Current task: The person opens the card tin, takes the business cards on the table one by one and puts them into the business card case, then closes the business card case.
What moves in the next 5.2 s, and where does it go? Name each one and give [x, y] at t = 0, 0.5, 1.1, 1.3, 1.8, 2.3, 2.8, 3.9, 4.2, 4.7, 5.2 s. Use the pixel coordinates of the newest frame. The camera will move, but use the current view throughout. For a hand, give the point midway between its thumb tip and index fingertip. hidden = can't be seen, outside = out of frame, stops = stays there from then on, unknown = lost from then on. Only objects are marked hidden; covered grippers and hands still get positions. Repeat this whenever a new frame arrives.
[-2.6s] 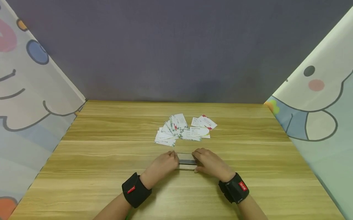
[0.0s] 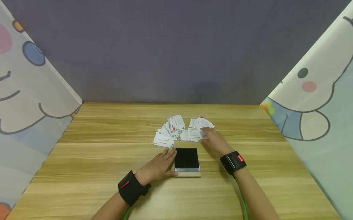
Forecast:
white business card with yellow stripe: [196, 133] [194, 134] [193, 137] [193, 137] [196, 137] [196, 137] [190, 145] [187, 162] stops
right hand: [201, 136] [200, 139] [197, 140] [198, 138] [199, 136] [200, 134] [194, 141] [189, 160] [188, 164] [188, 165] [193, 141]

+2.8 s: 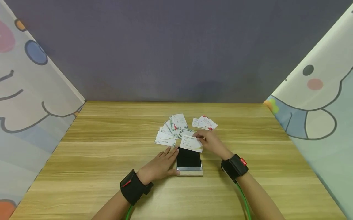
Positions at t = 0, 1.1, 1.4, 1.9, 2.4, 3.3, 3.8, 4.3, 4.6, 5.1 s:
white business card with yellow stripe: [191, 144] [189, 161] stops
white business card with green leaf border: [190, 136] [190, 136] [190, 136] [190, 136] [190, 136] [190, 135] [191, 135] [191, 136] [190, 140] [190, 151]
right hand: [196, 140] [190, 159] [190, 163] [190, 164] [195, 140] [196, 137] [196, 137] [198, 133] [198, 136] [196, 147]

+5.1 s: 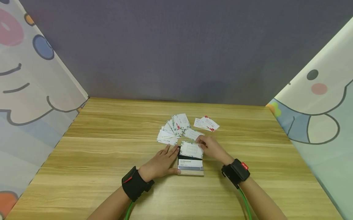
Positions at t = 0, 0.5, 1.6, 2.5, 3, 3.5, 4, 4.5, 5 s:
white business card with green leaf border: [191, 150] [191, 157] [190, 163] stops
white business card with green leaf border: [193, 134] [193, 134] [193, 134] [193, 134] [192, 135] [193, 135] [193, 137] [194, 137] [192, 141]
right hand: [198, 147] [196, 153] [195, 163] [197, 142] [198, 138] [199, 138] [199, 140] [201, 135] [199, 139]

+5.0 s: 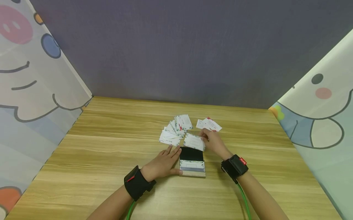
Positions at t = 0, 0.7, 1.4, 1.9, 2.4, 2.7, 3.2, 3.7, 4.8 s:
white business card with green leaf border: [195, 142] [193, 155] [192, 162] stops
right hand: [201, 140] [199, 152] [197, 160] [197, 163] [195, 165] [197, 154] [211, 133] [217, 126] [218, 124]

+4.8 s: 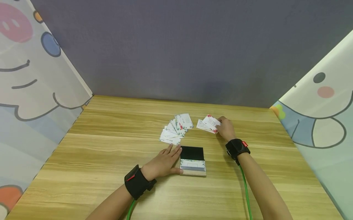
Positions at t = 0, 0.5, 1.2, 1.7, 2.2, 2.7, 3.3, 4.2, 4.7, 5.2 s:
white business card with red flowers: [212, 123] [208, 125] [197, 140] [194, 151] [193, 159] [192, 162] stops
right hand: [219, 124] [217, 124] [205, 139] [200, 149] [199, 155] [198, 160] [197, 165] [204, 139] [212, 129] [213, 127]

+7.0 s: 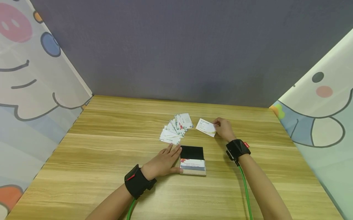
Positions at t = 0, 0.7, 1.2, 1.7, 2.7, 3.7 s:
white business card with yellow stripe: [206, 128] [198, 139] [194, 149] [193, 157] [192, 163] [192, 163]
right hand: [216, 125] [207, 135] [203, 146] [200, 153] [197, 164] [193, 142]

